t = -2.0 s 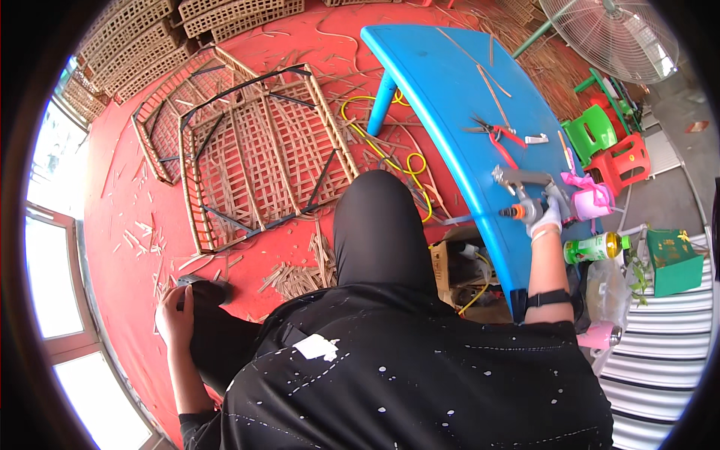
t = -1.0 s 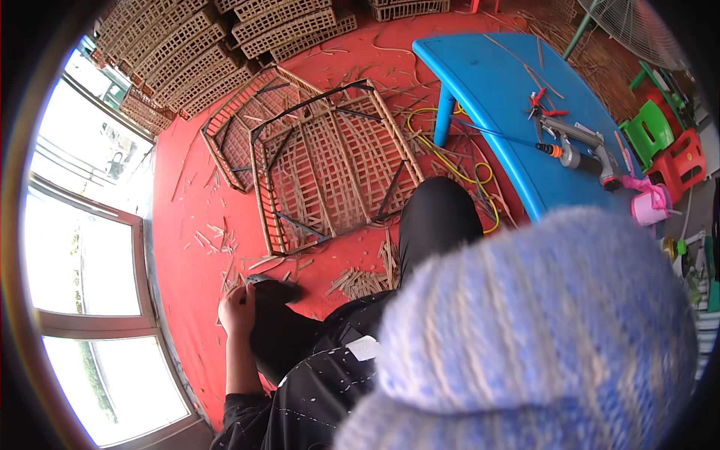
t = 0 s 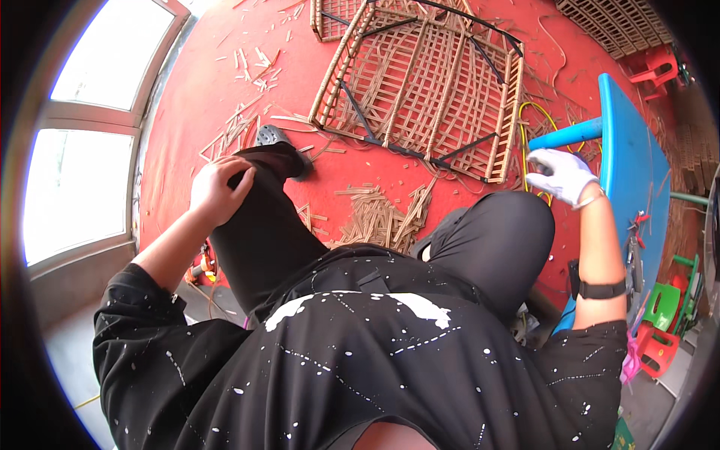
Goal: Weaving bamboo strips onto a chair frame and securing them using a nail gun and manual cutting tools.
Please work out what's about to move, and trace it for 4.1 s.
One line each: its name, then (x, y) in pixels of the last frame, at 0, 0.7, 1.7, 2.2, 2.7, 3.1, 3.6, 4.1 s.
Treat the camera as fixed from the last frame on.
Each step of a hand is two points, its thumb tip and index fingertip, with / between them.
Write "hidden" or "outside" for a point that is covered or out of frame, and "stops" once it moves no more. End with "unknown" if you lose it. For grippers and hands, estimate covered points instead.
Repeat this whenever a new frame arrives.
woven bamboo chair frame: (422, 90) (422, 90) (420, 102) (416, 92) (389, 44) (364, 56) (366, 50) (375, 39)
left hand: (250, 173)/(247, 170) (245, 220)/(253, 207) (250, 208)/(259, 196) (253, 197)/(261, 188) (260, 194)/(260, 192) (336, 199)/(319, 154) (369, 126)/(352, 120) outside/(254, 27)
right hand: (531, 178)/(534, 160) (496, 174)/(501, 171) (496, 170)/(504, 169) (523, 134)/(537, 135) (569, 53)/(551, 52) (474, 65)/(447, 71) (439, 112)/(423, 93) (484, 137)/(478, 134)

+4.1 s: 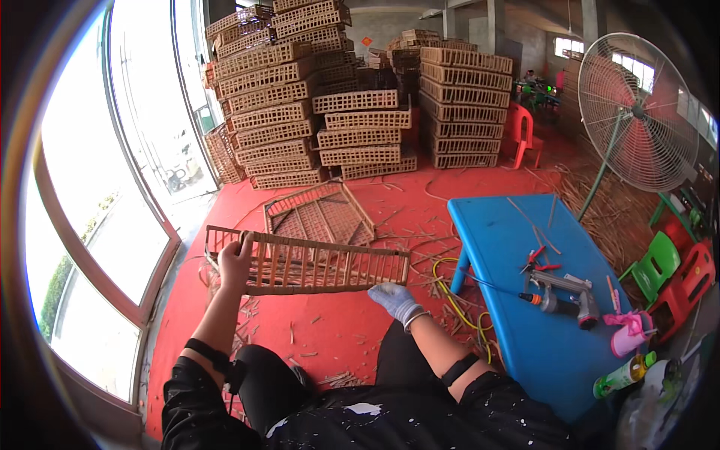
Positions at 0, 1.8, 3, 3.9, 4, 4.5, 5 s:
woven bamboo chair frame: (309, 264) (291, 337) (300, 293) (349, 341) (347, 339) (352, 324) (340, 313)
long bamboo strip: hidden hidden (322, 389) (322, 389) (322, 389) (371, 374) (346, 367)
left hand: (250, 236)/(243, 259) (252, 288)/(252, 273) (199, 248)/(207, 254) (262, 379)/(248, 355) (287, 400)/(275, 368) (295, 393)/(294, 374) (266, 374)/(268, 367)
right hand: (369, 291)/(370, 293) (252, 303)/(278, 290) (353, 203)/(363, 221) (377, 253)/(377, 243) (374, 269)/(370, 256) (334, 358)/(328, 341) (321, 340)/(317, 326)

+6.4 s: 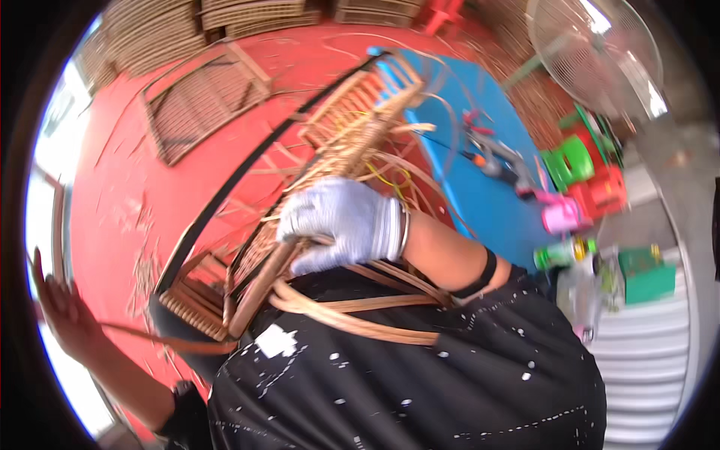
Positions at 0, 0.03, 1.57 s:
woven bamboo chair frame: (298, 197) (313, 194) (285, 160)
long bamboo strip: (158, 339) (160, 340) (199, 312)
left hand: (58, 271)/(45, 249) (56, 269)/(46, 248) (166, 183)/(165, 178)
right hand: (314, 263)/(306, 232) (322, 251)/(316, 222) (330, 161)/(329, 134)

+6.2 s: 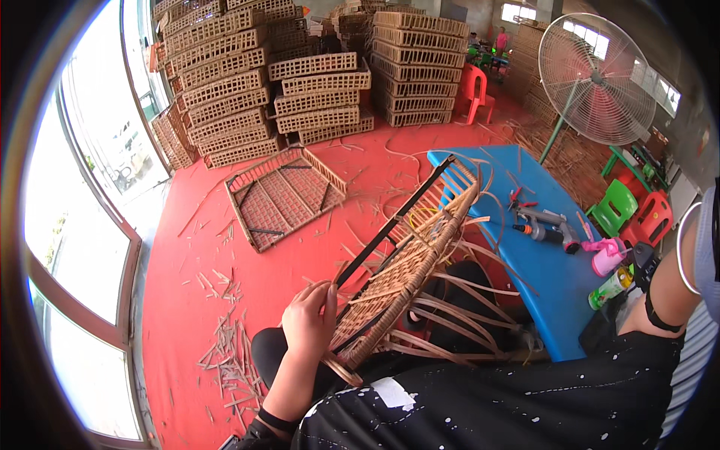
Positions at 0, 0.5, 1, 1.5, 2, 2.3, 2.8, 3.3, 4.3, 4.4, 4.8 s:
red-handled snips: (516, 201) (516, 201) (516, 201) (516, 201) (516, 201) (516, 201) (516, 201) (516, 201) (520, 193) (523, 193) (563, 155)
long bamboo strip: (341, 369) (355, 363) (361, 364) (345, 368) (344, 354) (331, 286) (327, 287) (333, 281) (317, 280) stops
left hand: (333, 289)/(331, 289) (341, 277)/(337, 276) (348, 282)/(345, 283) (336, 286)/(335, 285) (332, 286)/(332, 281) (326, 295)/(327, 292) (322, 297)/(324, 295) (330, 293)/(331, 293) (318, 290)/(319, 291) stops

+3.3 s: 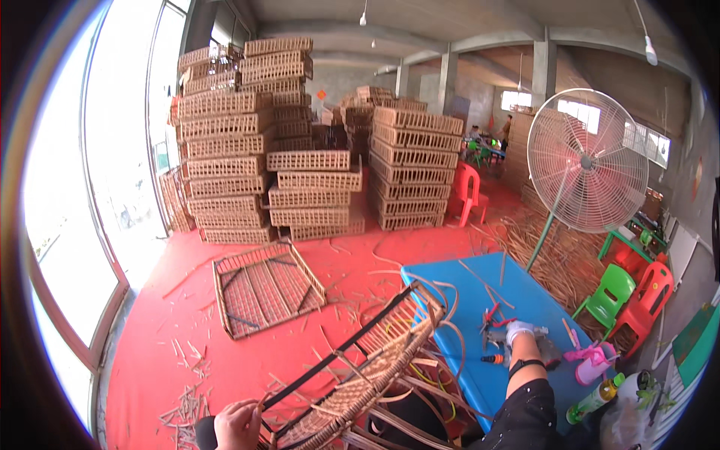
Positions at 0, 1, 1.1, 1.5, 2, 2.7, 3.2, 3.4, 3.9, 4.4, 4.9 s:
red-handled snips: (489, 318) (489, 314) (492, 314) (528, 280) (290, 410) (203, 435) (233, 442) (236, 444) (226, 433) (529, 347) hidden
long bamboo strip: (262, 402) (248, 397) (247, 396) (247, 398) outside (267, 442) (248, 423) (250, 424) (255, 429) (223, 440) (206, 424)
left hand: (257, 411)/(259, 410) (247, 406)/(250, 406) (247, 408)/(249, 407) (245, 406)/(249, 406) (257, 443)/(266, 436) outside (244, 440)/(261, 439) (245, 441)/(261, 440) (250, 444)/(263, 441) (217, 426)/(223, 412) (188, 394)/(191, 372)
right hand: (512, 336)/(511, 330) (497, 322)/(496, 318) (500, 318)/(501, 314) (532, 283)/(537, 281) (324, 422)/(328, 410) (269, 445)/(252, 429) outside/(288, 435) outside/(289, 437) (296, 433)/(300, 432) (526, 340)/(536, 340) (541, 358)/(554, 347)

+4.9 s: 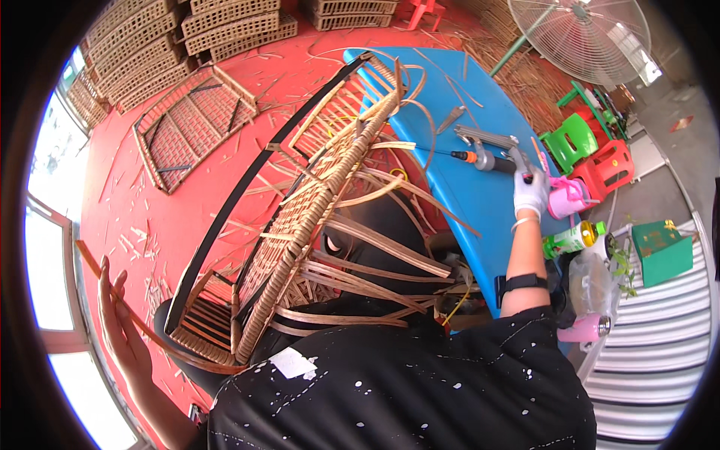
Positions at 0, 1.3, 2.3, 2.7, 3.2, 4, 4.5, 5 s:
woven bamboo chair frame: (287, 219) (287, 219) (287, 219) (287, 219) (287, 219) (276, 245) (278, 244) (282, 251)
metal weaving awl: (451, 118) (492, 72) (219, 305) (166, 402) (163, 353) (156, 300) (141, 315) (149, 309)
long bamboo strip: (146, 330) (161, 316) (200, 421) (249, 388) (230, 368) (190, 398) (191, 391) (198, 365)
left hand: (113, 302)/(106, 268) (118, 313)/(101, 294) (170, 383)/(154, 373) (225, 382)/(213, 369) (215, 363)/(203, 348) (190, 381)/(170, 366) (188, 373)/(169, 357) (194, 359)/(170, 343)
right hand: (518, 173)/(532, 165) (523, 69)/(519, 67) (281, 282)/(267, 275) (214, 386)/(193, 363) (87, 206)/(139, 334) (104, 170)/(129, 241) (93, 214)/(127, 276) (111, 184)/(128, 246)

